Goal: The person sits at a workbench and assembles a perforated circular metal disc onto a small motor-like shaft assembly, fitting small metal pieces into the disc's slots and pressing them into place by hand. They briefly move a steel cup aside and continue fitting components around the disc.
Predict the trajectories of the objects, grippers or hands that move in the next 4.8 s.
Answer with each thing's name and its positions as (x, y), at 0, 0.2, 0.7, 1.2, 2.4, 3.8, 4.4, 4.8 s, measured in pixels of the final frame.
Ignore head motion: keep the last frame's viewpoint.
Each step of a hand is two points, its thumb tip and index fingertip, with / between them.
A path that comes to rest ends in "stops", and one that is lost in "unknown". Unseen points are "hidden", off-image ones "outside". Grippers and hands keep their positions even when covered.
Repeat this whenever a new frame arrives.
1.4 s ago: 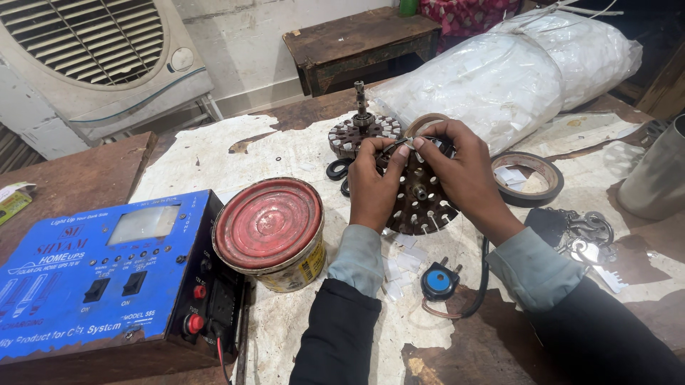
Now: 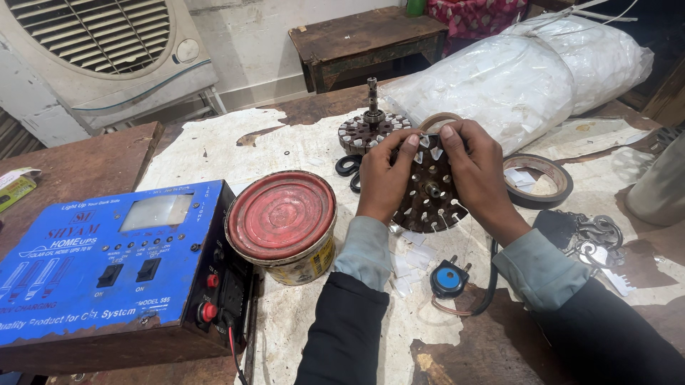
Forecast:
left hand: (415, 137)/(419, 135) (414, 140)/(426, 135) (399, 139)/(408, 144) (401, 145)/(410, 148) (410, 147)/(414, 153) (402, 136)/(408, 132) (407, 138)/(412, 136) (411, 139)/(417, 135)
right hand: (443, 128)/(440, 137) (443, 132)/(432, 144) (428, 145)/(414, 142) (426, 147)/(418, 146) (437, 151)/(424, 147) (432, 142)/(436, 126) (425, 148)/(431, 129) (428, 145)/(435, 133)

